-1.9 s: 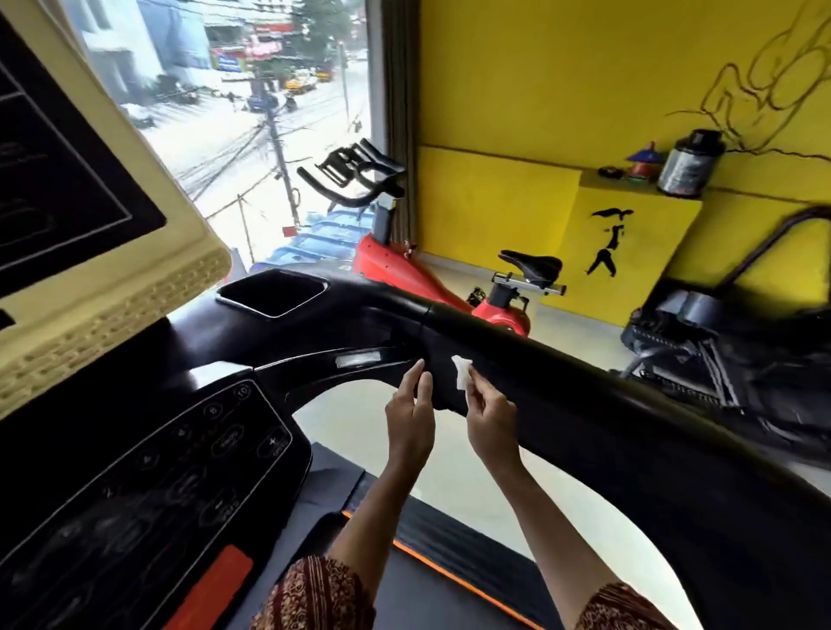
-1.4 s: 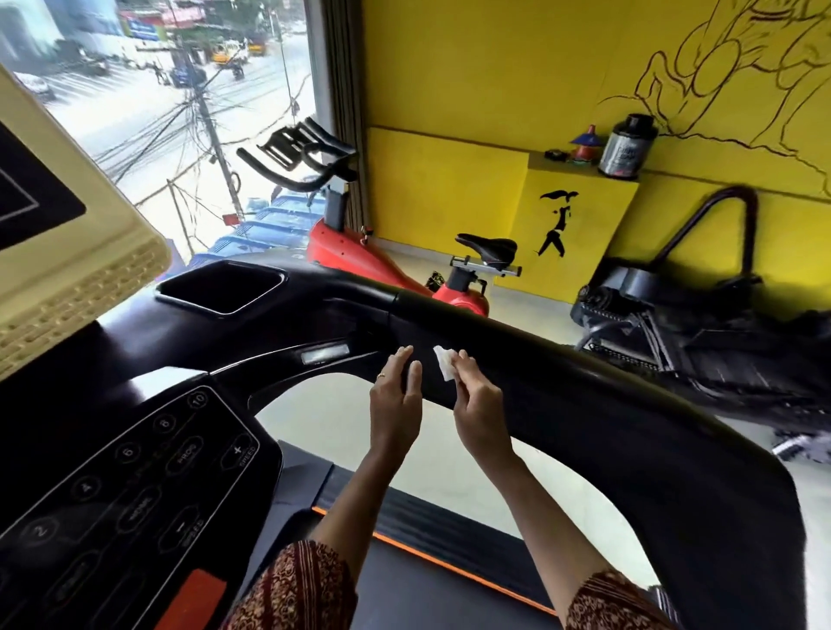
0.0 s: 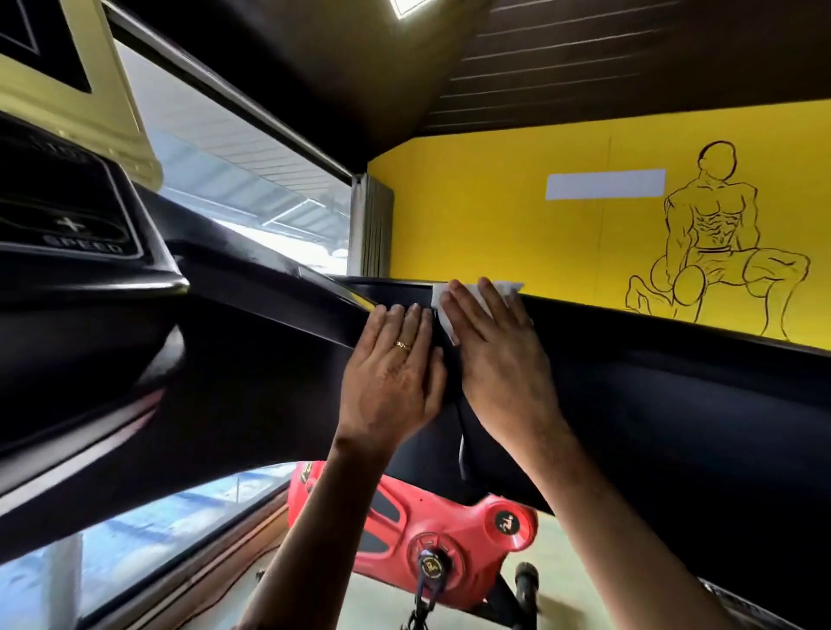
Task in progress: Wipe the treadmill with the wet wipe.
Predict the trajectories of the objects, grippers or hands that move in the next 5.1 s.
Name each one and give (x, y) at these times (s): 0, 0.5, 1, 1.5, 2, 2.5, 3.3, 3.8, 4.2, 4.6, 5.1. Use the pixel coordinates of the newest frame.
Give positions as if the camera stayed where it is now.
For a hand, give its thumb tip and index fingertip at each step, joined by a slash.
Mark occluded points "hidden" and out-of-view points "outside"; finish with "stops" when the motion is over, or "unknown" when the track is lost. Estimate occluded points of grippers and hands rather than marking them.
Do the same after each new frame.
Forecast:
white wet wipe: (470, 299) (493, 385) (537, 362) (513, 360) (467, 296) outside (767, 418) (710, 468) (675, 480) (695, 527) (561, 487)
left hand: (427, 342)/(416, 311) (440, 381)/(428, 327) (464, 410)/(443, 357) (461, 414)/(444, 359) (472, 410)/(450, 354) (694, 415)/(672, 340) (687, 438)/(669, 370) (624, 474)/(607, 407) (608, 487)/(595, 422) (605, 493)/(592, 427) (467, 481)/(437, 424)
right hand: (467, 351)/(453, 306) (481, 418)/(458, 370) (561, 418)/(534, 347) (529, 404)/(505, 346) (472, 338)/(448, 284) outside (736, 454)/(744, 396) (731, 518)/(736, 460) (685, 527)/(685, 470) (664, 563)/(671, 504) (540, 522)/(534, 468)

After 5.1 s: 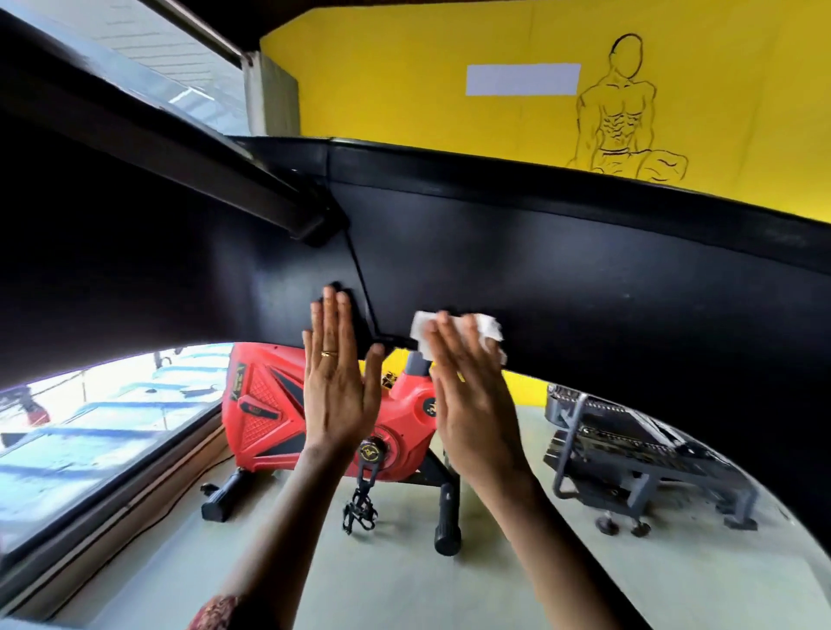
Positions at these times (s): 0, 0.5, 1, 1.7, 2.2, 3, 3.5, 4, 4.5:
white wet wipe: (457, 333) (418, 317) (389, 265) (371, 301) (398, 224) outside outside (818, 323) (781, 387)
left hand: (373, 339)/(341, 291) (357, 345)/(335, 291) (357, 346)/(319, 295) (359, 349)/(312, 299) (389, 321)/(339, 267) (748, 318)/(746, 243) (769, 331)/(771, 261) (678, 373)/(681, 314) (656, 395)/(658, 337)
right hand: (439, 364)/(434, 319) (414, 355)/(389, 310) (378, 305)/(359, 264) (379, 324)/(343, 309) (411, 264)/(373, 219) (828, 271)/outside outside (795, 355)/(819, 305) (774, 413)/(795, 372)

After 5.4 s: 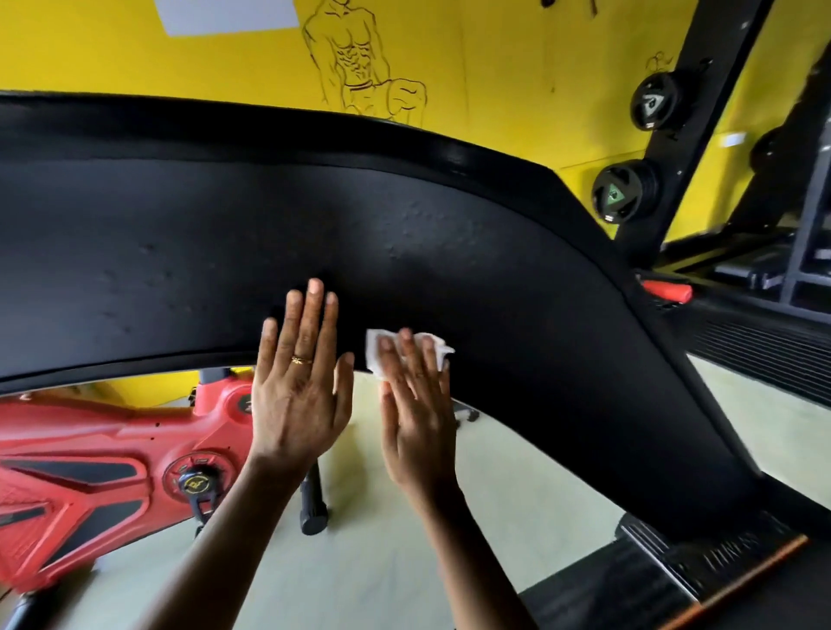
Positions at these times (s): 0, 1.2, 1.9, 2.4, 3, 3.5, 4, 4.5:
white wet wipe: (405, 351) (588, 299) (472, 364) (446, 284) (536, 181) (579, 206) (632, 294) (555, 269)
left hand: (340, 347)/(317, 292) (441, 347)/(432, 293) (363, 335)/(364, 279) (362, 303)/(362, 244) (420, 217)/(406, 142) (518, 225)/(515, 162) (520, 231)/(522, 173) (358, 231)/(350, 164)
right hand: (393, 378)/(397, 334) (568, 298)/(588, 292) (437, 375)/(458, 335) (416, 309)/(428, 271) (516, 198)/(521, 153) (594, 235)/(598, 207) (615, 293)/(643, 279) (519, 269)/(545, 248)

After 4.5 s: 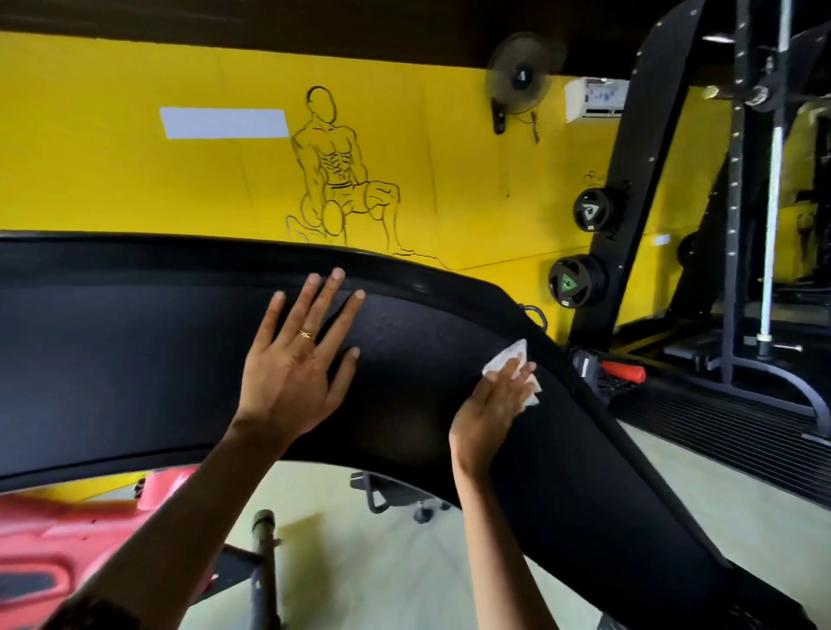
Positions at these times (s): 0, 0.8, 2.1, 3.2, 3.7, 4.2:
white wet wipe: (513, 369) (33, 321) outside hidden hidden hidden
left hand: (345, 339)/(342, 286) outside outside unknown
right hand: (482, 368)/(504, 349) (46, 357)/(17, 299) outside unknown

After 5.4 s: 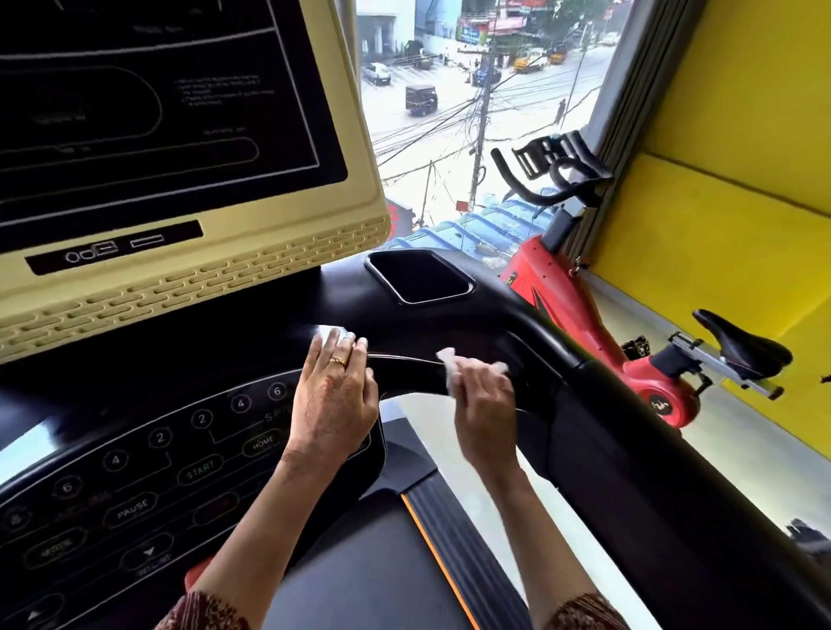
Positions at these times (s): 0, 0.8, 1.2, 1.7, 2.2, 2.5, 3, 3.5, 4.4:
white wet wipe: (467, 368) (502, 390) (501, 387) (509, 406) (390, 385) (388, 364) (410, 363) (464, 377) (84, 477)
left hand: (367, 371)/(356, 348) (373, 378)/(372, 352) (370, 380)/(373, 353) (370, 379)/(376, 353) (312, 392)/(319, 358) (314, 393)/(316, 361) (367, 393)/(363, 358) (400, 386)/(390, 357) outside
right hand: (464, 372)/(460, 361) (487, 397)/(502, 374) (479, 387)/(513, 396) (491, 401)/(505, 395) (403, 393)/(386, 377) (372, 380)/(379, 352) (426, 378)/(423, 355) (468, 390)/(469, 363) (84, 498)/(60, 475)

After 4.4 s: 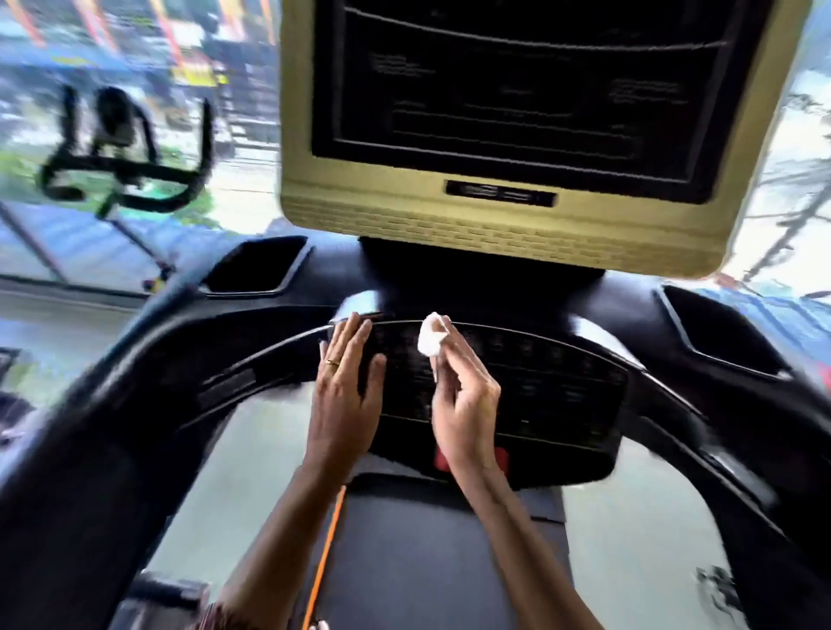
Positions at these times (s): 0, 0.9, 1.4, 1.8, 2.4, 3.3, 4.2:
white wet wipe: (432, 335) (223, 363) (194, 387) (234, 366) (301, 321) (295, 347) (209, 371)
left hand: (361, 352)/(352, 322) (111, 445)/(88, 402) (97, 451)/(86, 404) (124, 440)/(104, 401) (186, 412)/(177, 392) (183, 418)/(177, 395) (82, 457)/(71, 415)
right hand: (427, 348)/(422, 325) (229, 372)/(230, 369) (188, 413)/(187, 391) (251, 388)/(239, 360) (303, 345)/(309, 326) (311, 369)/(300, 341) (201, 414)/(197, 376)

